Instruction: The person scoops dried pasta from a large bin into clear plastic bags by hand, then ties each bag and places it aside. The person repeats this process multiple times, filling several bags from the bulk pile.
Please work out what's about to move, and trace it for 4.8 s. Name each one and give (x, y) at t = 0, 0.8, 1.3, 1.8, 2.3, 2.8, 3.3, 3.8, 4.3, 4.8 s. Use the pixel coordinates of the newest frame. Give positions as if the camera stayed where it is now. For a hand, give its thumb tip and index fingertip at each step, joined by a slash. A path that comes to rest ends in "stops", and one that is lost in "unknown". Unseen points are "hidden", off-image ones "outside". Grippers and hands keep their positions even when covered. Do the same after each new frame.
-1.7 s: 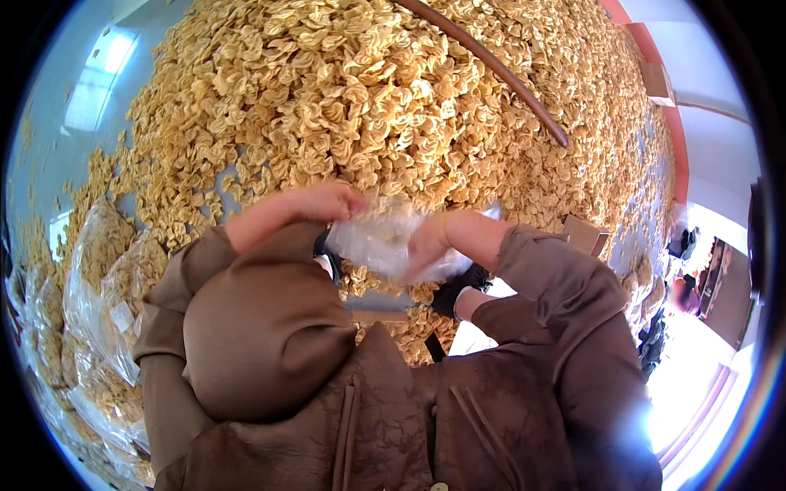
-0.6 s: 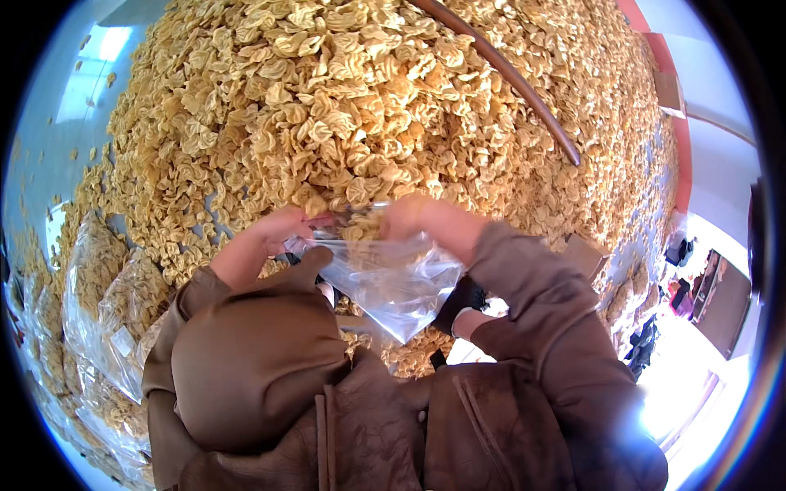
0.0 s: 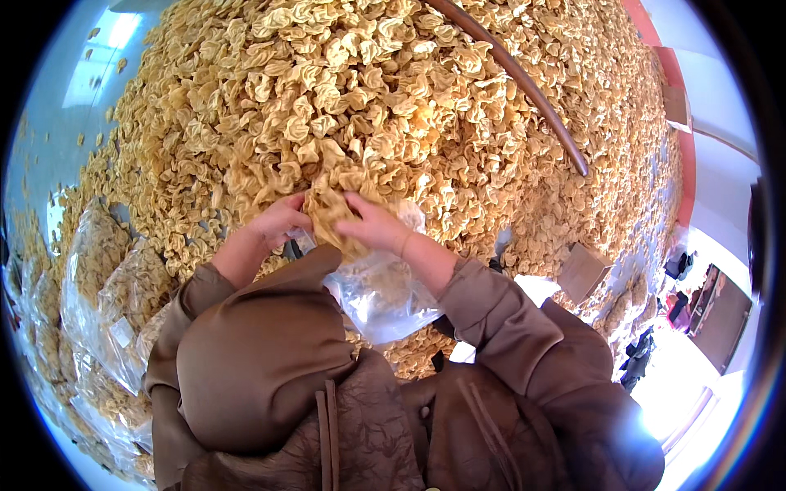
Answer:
clear plastic zip bag: (383, 285) (383, 268) (383, 265) (382, 274) (377, 256) (370, 288) (368, 271) (383, 279) (375, 280) (361, 260)
left hand: (313, 227)/(325, 203) (309, 204)/(319, 189) (316, 218)/(334, 190) (315, 202)/(329, 179) (283, 204)/(296, 189) (280, 205)/(287, 193) (304, 231)/(323, 178) (308, 240)/(324, 212) (298, 231)/(315, 197) (273, 234)/(288, 207)
right hand: (337, 230)/(339, 203) (349, 143)/(356, 114) (465, 118)/(475, 109) (336, 190)/(338, 161) (300, 67)/(321, 27) (293, 241)/(284, 211) (319, 262)/(315, 239) (400, 177)/(437, 154) (348, 270)/(346, 265) (277, 112)/(290, 107)

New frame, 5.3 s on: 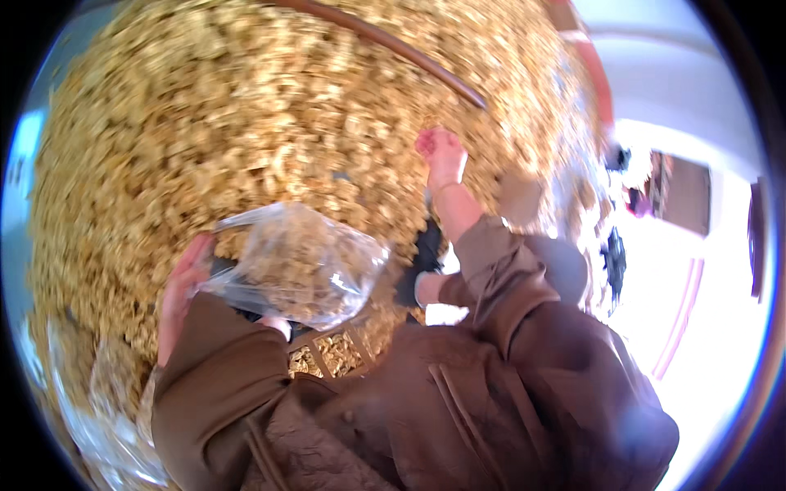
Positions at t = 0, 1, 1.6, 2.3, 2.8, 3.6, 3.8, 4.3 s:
clear plastic zip bag: (301, 266) (287, 282) (314, 277) (316, 291) (326, 280) (334, 286) (331, 269) (330, 275)
left hand: (210, 276)/(216, 237) (205, 272)/(215, 250) (232, 257)/(239, 237) (216, 255)/(215, 231) (260, 276)/(273, 252) (274, 276)/(288, 231) (259, 260)/(269, 220) (257, 231)/(257, 209)
right hand: (443, 128)/(433, 131) (129, 213)/(112, 178) (299, 284)/(290, 276) (230, 271)/(211, 253) (307, 274)/(289, 257) (349, 308)/(329, 285) (364, 191)/(370, 175) (266, 199)/(266, 162)

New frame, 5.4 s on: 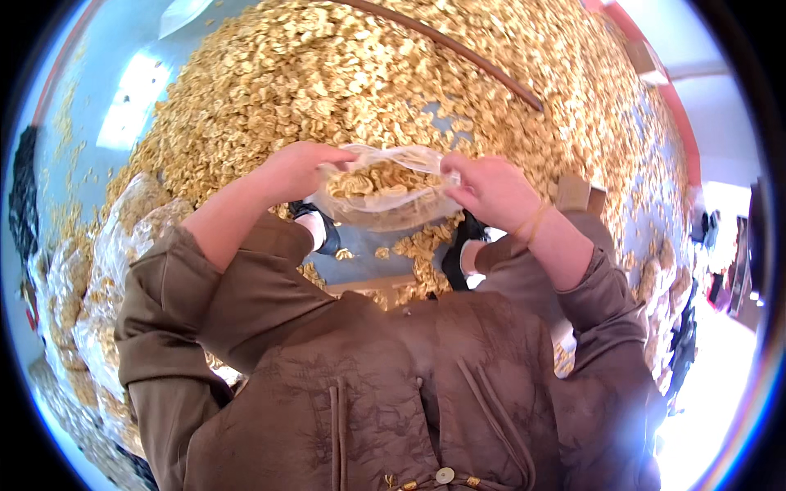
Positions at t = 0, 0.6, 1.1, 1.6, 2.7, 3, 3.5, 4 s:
clear plastic zip bag: (383, 190) (426, 171) (243, 130) outside hidden hidden hidden hidden
clear plastic zip bag: hidden hidden hidden hidden hidden (516, 252) (542, 149) (505, 123)
left hand: (325, 175)/(361, 162) (395, 171)/(392, 166) (180, 280)/(127, 283) outside (130, 301)/(122, 279) (182, 138)/(185, 112) (447, 100)/(438, 80) (416, 79)/(405, 82)
right hand: (454, 201)/(452, 178) (457, 158)/(461, 159) outside (157, 283)/(140, 271) (525, 250)/(526, 252) (504, 247)/(508, 251) (550, 145)/(545, 137) (483, 64)/(479, 44)

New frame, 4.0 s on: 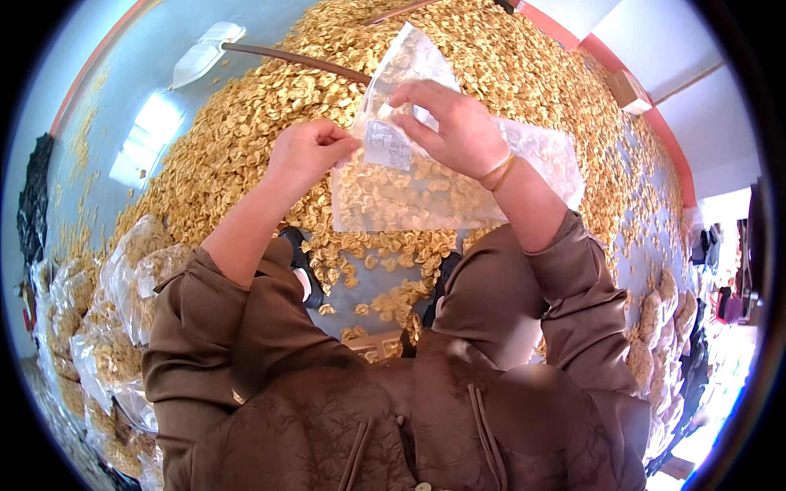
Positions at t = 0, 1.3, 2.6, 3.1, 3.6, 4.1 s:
clear plastic zip bag: (436, 172) (343, 248) (341, 222) (358, 239) (367, 284) (360, 221)
left hand: (356, 144)/(350, 147) (262, 194)/(274, 188) (292, 176)/(292, 178) (208, 152)/(206, 157) (239, 247)/(226, 240) (328, 139)/(326, 126)
right hand: (404, 122)/(400, 104) (393, 180)/(397, 167) (325, 199)/(328, 203) (334, 229)/(346, 232) (342, 294)/(347, 299) (365, 173)/(368, 172)

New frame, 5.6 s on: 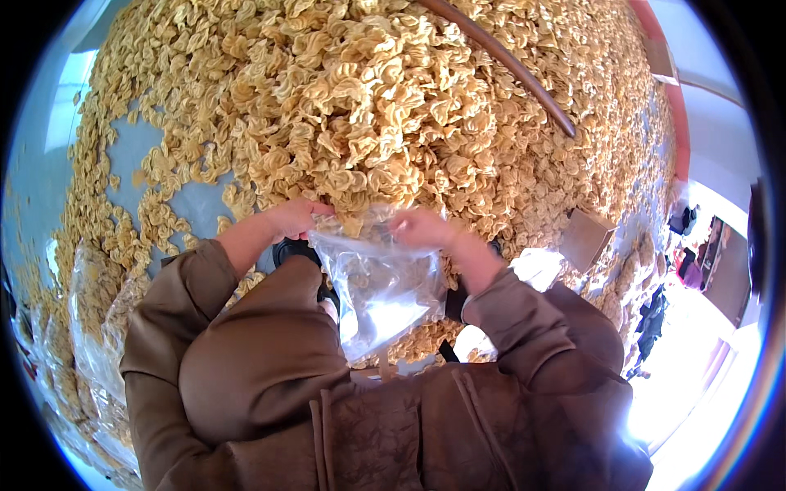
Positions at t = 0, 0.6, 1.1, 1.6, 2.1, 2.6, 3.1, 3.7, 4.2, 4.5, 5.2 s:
clear plastic zip bag: (381, 285) (374, 302) (374, 282) (363, 299) (368, 282) (368, 321) (377, 302) (377, 311) (353, 257) (360, 282) (341, 272)
left hand: (307, 227)/(330, 211) (311, 226)/(313, 224) (291, 242)/(301, 222) (287, 226)/(292, 203) (303, 221)/(308, 207) (323, 247)/(339, 213) (304, 237)/(319, 214) (319, 246)/(333, 222) (270, 198)/(257, 193) (278, 196)/(281, 185) (249, 232)/(256, 222)
right hand: (397, 233)/(393, 226) (325, 235)/(328, 210) (325, 198)/(332, 189) (314, 264)/(316, 242) (413, 115)/(434, 94) (334, 317)/(329, 294) (424, 210)/(445, 218) (342, 264)/(336, 244) (290, 84)/(297, 52) (264, 197)/(266, 176) (216, 170)/(204, 136)

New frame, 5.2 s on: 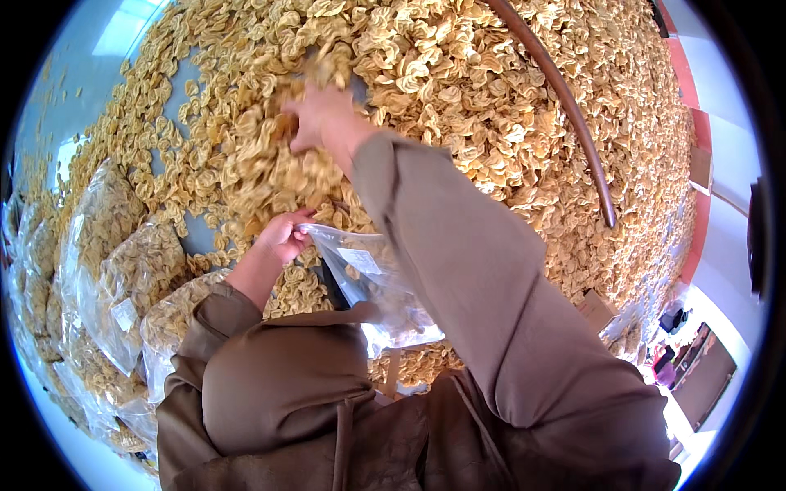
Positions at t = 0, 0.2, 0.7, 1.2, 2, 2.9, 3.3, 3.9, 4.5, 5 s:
clear plastic zip bag: (381, 288) (398, 309) (400, 328) (422, 300) (417, 329) (427, 324) (390, 294) (414, 313) (420, 296) (427, 319)
left hand: (302, 221)/(309, 212) (306, 213)/(319, 209) (359, 256)/(383, 222) (366, 229)/(379, 216) (372, 271)/(393, 252) (376, 275)/(400, 252) (318, 228)/(326, 217) (358, 267)/(386, 237) (357, 246)/(366, 225) (380, 267)/(403, 241)
right hand: (300, 150)/(294, 108) (323, 236)/(309, 201) (367, 303)/(367, 287) (476, 148)/(502, 126) (457, 289)/(455, 270) (404, 320)/(395, 306) (301, 144)/(303, 92) (381, 303)/(374, 287) (432, 93)/(453, 65) (391, 316)/(384, 287)

